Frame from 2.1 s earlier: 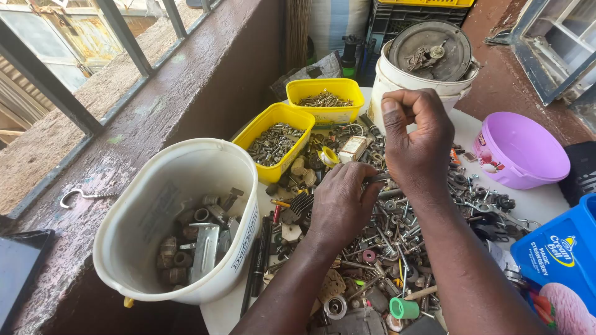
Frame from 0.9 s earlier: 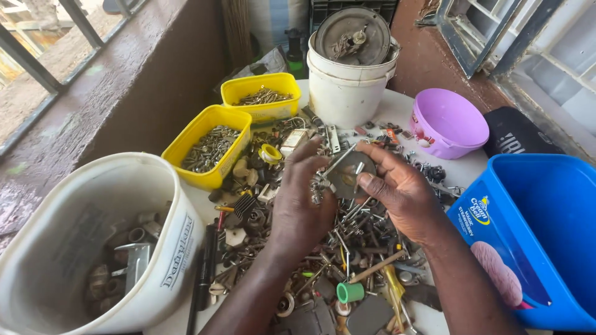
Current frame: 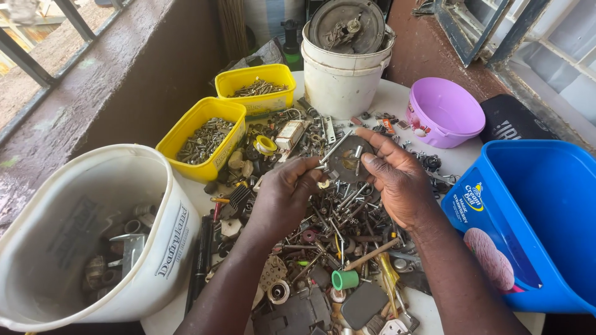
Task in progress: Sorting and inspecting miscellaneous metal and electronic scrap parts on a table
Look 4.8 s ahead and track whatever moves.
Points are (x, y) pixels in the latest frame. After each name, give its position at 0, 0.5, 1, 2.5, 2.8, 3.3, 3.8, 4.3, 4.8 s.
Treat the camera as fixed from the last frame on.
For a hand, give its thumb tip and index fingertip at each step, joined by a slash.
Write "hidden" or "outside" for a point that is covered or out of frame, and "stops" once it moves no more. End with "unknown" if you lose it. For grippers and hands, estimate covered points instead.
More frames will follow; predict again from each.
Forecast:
large dark ring magnet: (350, 159) (351, 157) (337, 167) (327, 174) (319, 167) (318, 170) (316, 168) (317, 170) (294, 165)
long silver bolt: (336, 147) (335, 151) (324, 156) hidden hidden hidden hidden hidden hidden
short silver metal pin: (359, 152) (357, 151) (345, 160) (332, 173) (326, 168) (325, 171) (333, 164) (330, 174) (316, 201)
left hand: (318, 173)/(326, 166) (296, 161)/(303, 153) (320, 168)/(327, 154) (310, 164)/(313, 169) (306, 161)/(307, 165) (306, 160)/(307, 167) (298, 156)/(302, 163) (301, 159)/(301, 165) (282, 154)/(281, 157)
right hand: (360, 154)/(354, 122) (358, 157)/(354, 126) (350, 166)/(341, 134) (326, 195)/(325, 169) (332, 183)/(330, 167) (325, 178)/(329, 171) (330, 168)/(335, 159) (327, 178)/(336, 171) (319, 206)/(317, 197)

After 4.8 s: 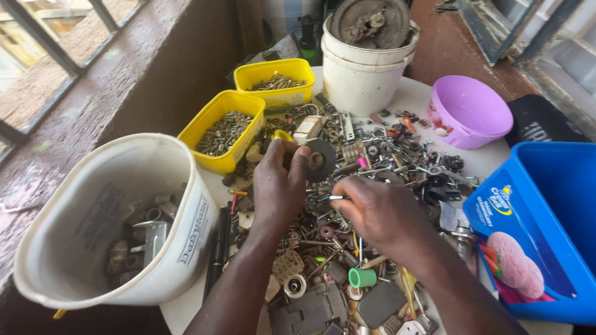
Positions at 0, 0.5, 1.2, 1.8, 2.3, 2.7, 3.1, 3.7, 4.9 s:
large dark ring magnet: (316, 160) (341, 163) (339, 168) (342, 173) (328, 152) (338, 161) (347, 157) (365, 149) (347, 172)
thin nail: hidden hidden hidden hidden (330, 165) (335, 168) (341, 170) (356, 166) hidden
left hand: (304, 149)/(303, 152) (330, 154)/(327, 152) (327, 153)/(330, 148) (330, 166)/(338, 155) (315, 156)/(316, 144) (346, 169)/(332, 136) (359, 187)/(326, 138) (357, 179)/(342, 192) (340, 169)/(328, 158)
right hand: (340, 202)/(337, 193) (343, 175)/(346, 146) (342, 178)/(351, 169) (356, 166)/(348, 166) (356, 173)/(359, 145) (355, 166)/(354, 143) (357, 164)/(365, 153) (382, 153)/(391, 145) (354, 175)/(375, 166)

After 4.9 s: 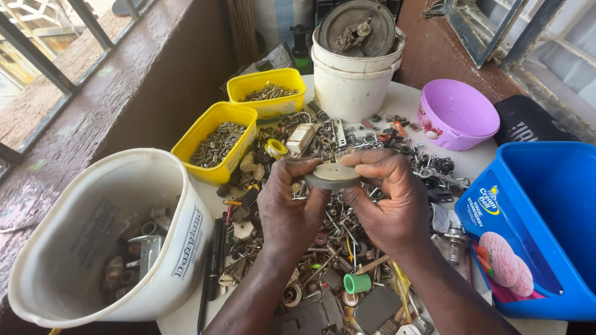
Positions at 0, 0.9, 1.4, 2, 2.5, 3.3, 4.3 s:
large dark ring magnet: (333, 180) (321, 182) (329, 162) (317, 163) (328, 173) (316, 176) (312, 190)
round brass-coloured metal plate: (336, 171) (336, 184) (339, 171) (327, 168) (364, 152) (323, 169) (316, 185)
left hand: (327, 176)/(315, 166) (327, 177)/(328, 147) (315, 167)/(328, 171) (307, 159)/(318, 172) (310, 165)/(326, 180) (295, 159)/(326, 157) (292, 162)/(314, 158)
right hand: (340, 182)/(360, 172) (332, 207)/(337, 161) (331, 193)/(342, 147) (325, 188)/(327, 157) (385, 151)/(364, 159) (329, 186)/(324, 170) (309, 216)/(323, 161)

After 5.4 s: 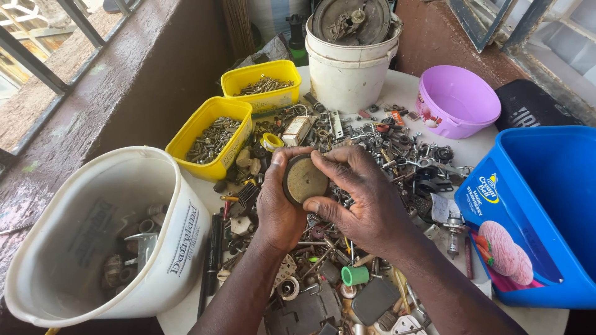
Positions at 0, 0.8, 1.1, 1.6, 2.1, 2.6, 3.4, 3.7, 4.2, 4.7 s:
large dark ring magnet: (302, 182) (345, 177) (366, 162) (341, 167) (354, 165) (448, 137) (496, 333) outside outside outside
round brass-coloured metal plate: (306, 181) (336, 179) (349, 163) hidden hidden hidden hidden hidden hidden hidden
left hand: (277, 155)/(310, 153) (278, 152)/(315, 143) (315, 184)/(321, 155) (281, 188)/(288, 170) (302, 168)/(325, 167) (297, 166)/(298, 172) (361, 218)/(365, 182) (356, 220)/(359, 185) (344, 211)/(347, 178) (346, 211)/(347, 180)
right hand: (308, 205)/(312, 158) (316, 207)/(336, 144) (353, 187)/(354, 128) (349, 175)/(341, 146) (353, 167)/(345, 139) (474, 112)/(457, 129) (486, 316)/(478, 284) outside outside outside

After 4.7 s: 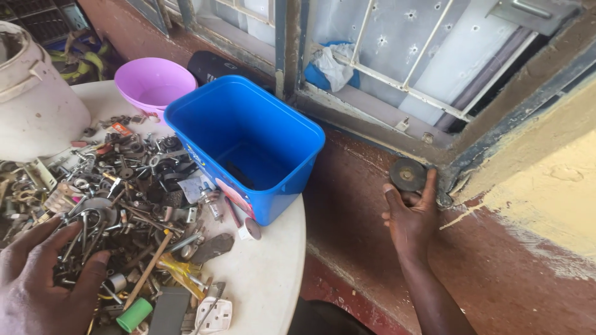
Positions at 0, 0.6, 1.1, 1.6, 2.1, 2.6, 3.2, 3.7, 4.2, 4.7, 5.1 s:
large dark ring magnet: (408, 175) (404, 173) (402, 173) (420, 173) (420, 173) hidden hidden hidden hidden hidden hidden
small grey ring magnet with shiny rim: (97, 213) (97, 213) (97, 213) (97, 213) (97, 213) (97, 213) (115, 229) (88, 209) (105, 214) (92, 231) (112, 213)
long silver screw: hidden hidden hidden hidden hidden hidden hidden hidden hidden (48, 253) (68, 254)
left hand: (100, 254)/(71, 226) (96, 257)/(71, 228) (101, 258)/(74, 226) (80, 260)/(59, 242) (56, 254)/(61, 244) (82, 252)/(50, 223) (123, 249)/(88, 240) (59, 249)/(53, 230) (18, 250)/outside (79, 251)/(55, 215) (93, 243)/(88, 239)
right hand: (389, 187)/(434, 171) (398, 185)/(405, 170) (392, 185)/(402, 167) (365, 213)/(378, 212) (250, 263)/(249, 255) (111, 209)/(71, 185) (131, 237)/(100, 198) (121, 216)/(91, 195) (118, 215)/(94, 184) (116, 228)/(104, 210) (122, 214)/(106, 188)

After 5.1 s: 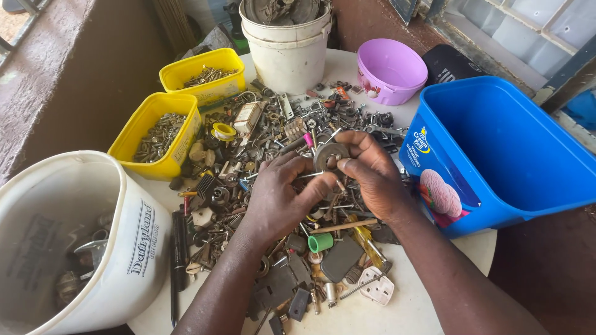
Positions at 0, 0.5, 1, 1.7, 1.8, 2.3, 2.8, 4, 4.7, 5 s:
small grey ring magnet with shiny rim: (332, 159) (335, 160) (336, 152) (348, 146) (340, 152) (332, 161) (335, 167) (346, 144) (381, 187) (371, 186)
long silver screw: (311, 175) (312, 176) (300, 172) (284, 167) (291, 169) (315, 174) (317, 176) hidden hidden hidden
left hand: (334, 176)/(321, 171) (330, 178)/(311, 184) (327, 166)/(315, 166) (310, 174)/(306, 159) (326, 173)/(305, 136) (329, 178)/(326, 141) (316, 177)/(318, 157) (344, 177)/(325, 135) (384, 200)/(378, 182) (372, 202)/(359, 185)
right hand: (340, 163)/(337, 138) (335, 157)/(333, 140) (337, 150)/(342, 127) (350, 148)/(358, 131) (343, 157)/(349, 137) (336, 154)/(326, 137) (339, 159)/(325, 142) (349, 141)/(350, 131) outside outside

